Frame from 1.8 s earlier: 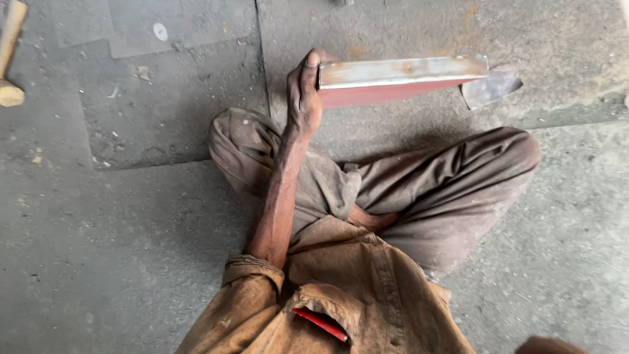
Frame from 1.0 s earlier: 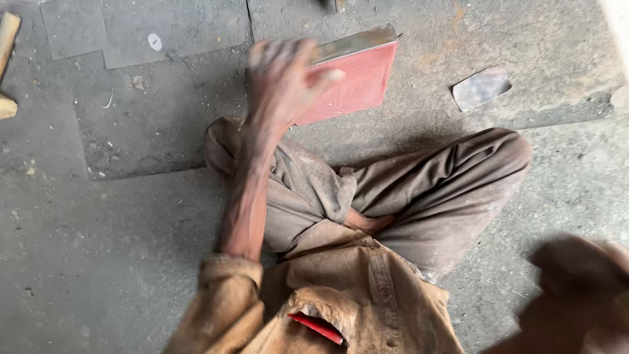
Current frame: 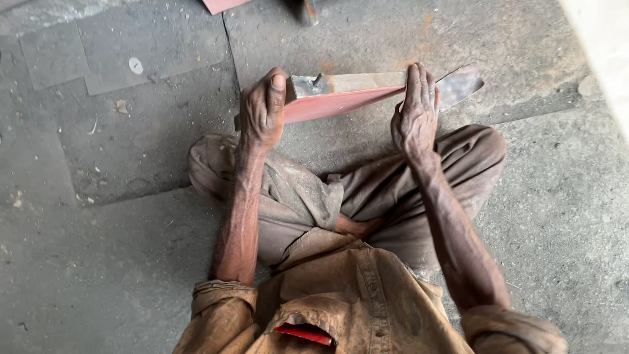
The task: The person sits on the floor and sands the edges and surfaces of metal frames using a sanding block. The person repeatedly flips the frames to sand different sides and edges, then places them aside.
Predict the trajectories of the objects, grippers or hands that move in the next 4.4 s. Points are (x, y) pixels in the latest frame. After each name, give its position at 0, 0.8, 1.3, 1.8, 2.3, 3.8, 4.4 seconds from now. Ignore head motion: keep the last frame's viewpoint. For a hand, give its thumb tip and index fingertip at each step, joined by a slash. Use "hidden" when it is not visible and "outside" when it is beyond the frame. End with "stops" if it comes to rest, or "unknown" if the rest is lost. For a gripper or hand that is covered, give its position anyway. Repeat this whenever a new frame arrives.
metal frame with red panel: (329, 98) (327, 98) (325, 103) (329, 93) (326, 93) hidden (311, 84)
tan-backed sandpaper piece: (409, 84) (340, 77) (381, 78) hidden hidden (322, 77) (340, 94)
left hand: (279, 83)/(290, 87) (267, 73)/(276, 89) (245, 78)/(257, 90) (295, 69)/(297, 64) (282, 81)/(281, 71) unknown
right hand: (406, 97)/(406, 62) (360, 100)/(368, 72) (383, 96)/(383, 71) (393, 108)/(383, 80) (397, 110)/(392, 86) (348, 99)/(332, 66) (347, 114)/(332, 84)

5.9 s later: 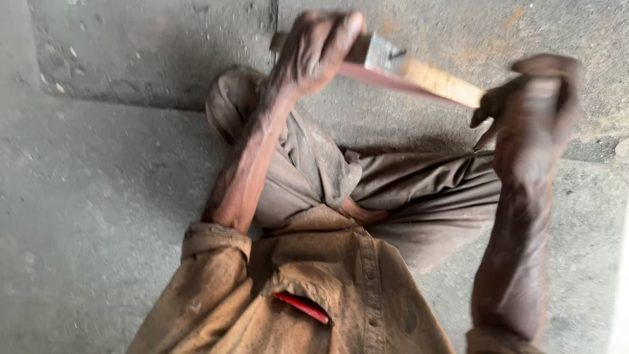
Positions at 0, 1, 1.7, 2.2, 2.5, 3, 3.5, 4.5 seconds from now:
metal frame with red panel: (388, 71) (382, 83) (387, 64) (379, 54) (375, 51) (390, 40) (410, 44) (386, 47)
tan-backed sandpaper piece: (487, 118) (439, 64) (471, 74) (462, 32) (492, 39) (449, 17) (352, 33) (465, 52)
left hand: (351, 26)/(350, 49) (318, 40)/(329, 64) (325, 1)/(324, 36) outside/(306, 28) outside/(322, 22) outside outside/(357, 10) (349, 2)/(350, 19)
right hand: (505, 91)/(508, 78) (421, 90)/(441, 74) (453, 69)/(483, 31) (471, 49)/(492, 25) (441, 42)/(488, 16) (402, 48)/(449, 14) (363, 66)/(404, 19) (439, 71)/(466, 41)

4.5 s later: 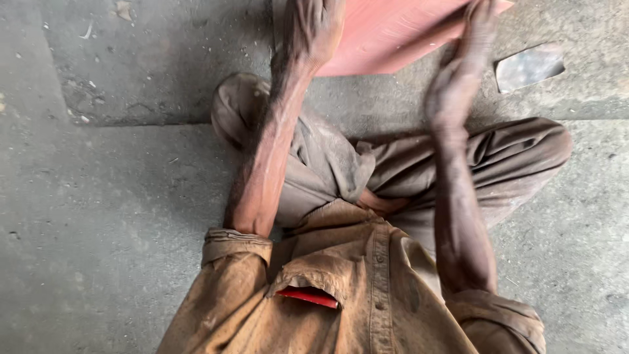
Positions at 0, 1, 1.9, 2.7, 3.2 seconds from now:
metal frame with red panel: (383, 28) (385, 44) (389, 49) (413, 70) (353, 61)
tan-backed sandpaper piece: (470, 18) (454, 40) outside (497, 8) (461, 105)
left hand: outside/(342, 5) (315, 1)/(317, 22) (282, 8)/(310, 20) (411, 20)/outside (314, 30)/(270, 15)
right hand: (444, 44)/(469, 7) (478, 50)/(490, 19) (557, 3)/outside (525, 51)/(546, 19) (468, 118)/(480, 92)

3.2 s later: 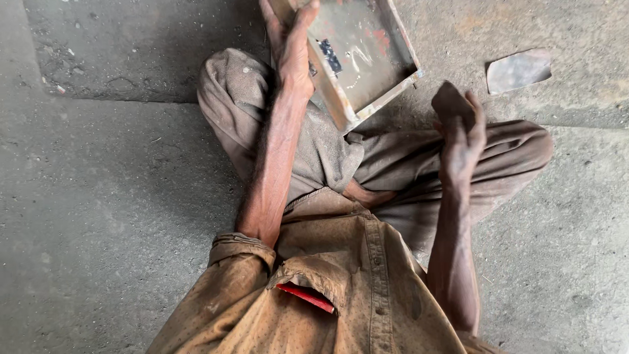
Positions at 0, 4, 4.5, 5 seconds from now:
tan-backed sandpaper piece: (451, 104) (348, 105) (412, 107) (376, 70)
right hand: (457, 117)/(471, 92) (365, 126)/(363, 98) (408, 124)/(407, 94) (370, 123)/(380, 86)

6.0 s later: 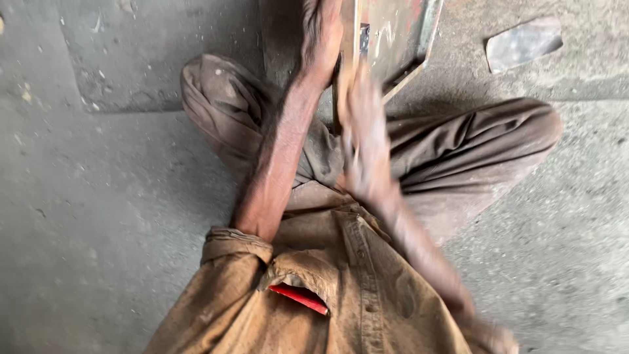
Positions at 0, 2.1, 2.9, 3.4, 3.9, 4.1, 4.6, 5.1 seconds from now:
metal frame with red panel: (385, 34) hidden (326, 44) (319, 46) (320, 44) stops
tan-backed sandpaper piece: (346, 84) (351, 136) (434, 74) (399, 24) (407, 45) (396, 15) (395, 4) (409, 6)
right hand: (346, 113)/(353, 66) (367, 176)/(364, 148) (443, 92)/(441, 57) (401, 28)/(391, 5) (407, 48)/(402, 27) (400, 31)/(392, 4) (397, 4)/outside (405, 12)/outside

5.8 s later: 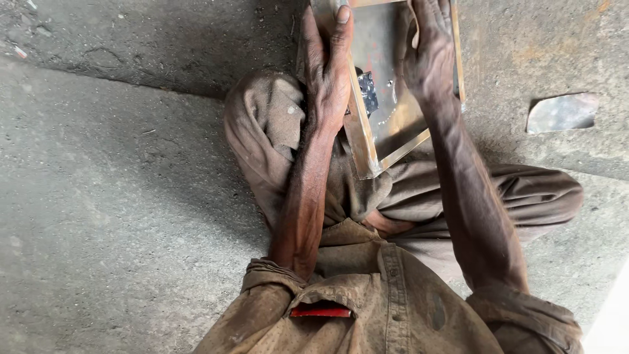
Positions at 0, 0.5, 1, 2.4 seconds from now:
tan-backed sandpaper piece: (415, 29) (416, 26) (418, 23) outside
left hand: (341, 17)/outside (331, 20)/(325, 1) (321, 27)/outside (316, 19)/outside
right hand: (402, 38)/(403, 0) (403, 26)/(393, 16) (413, 41)/outside (397, 7)/outside

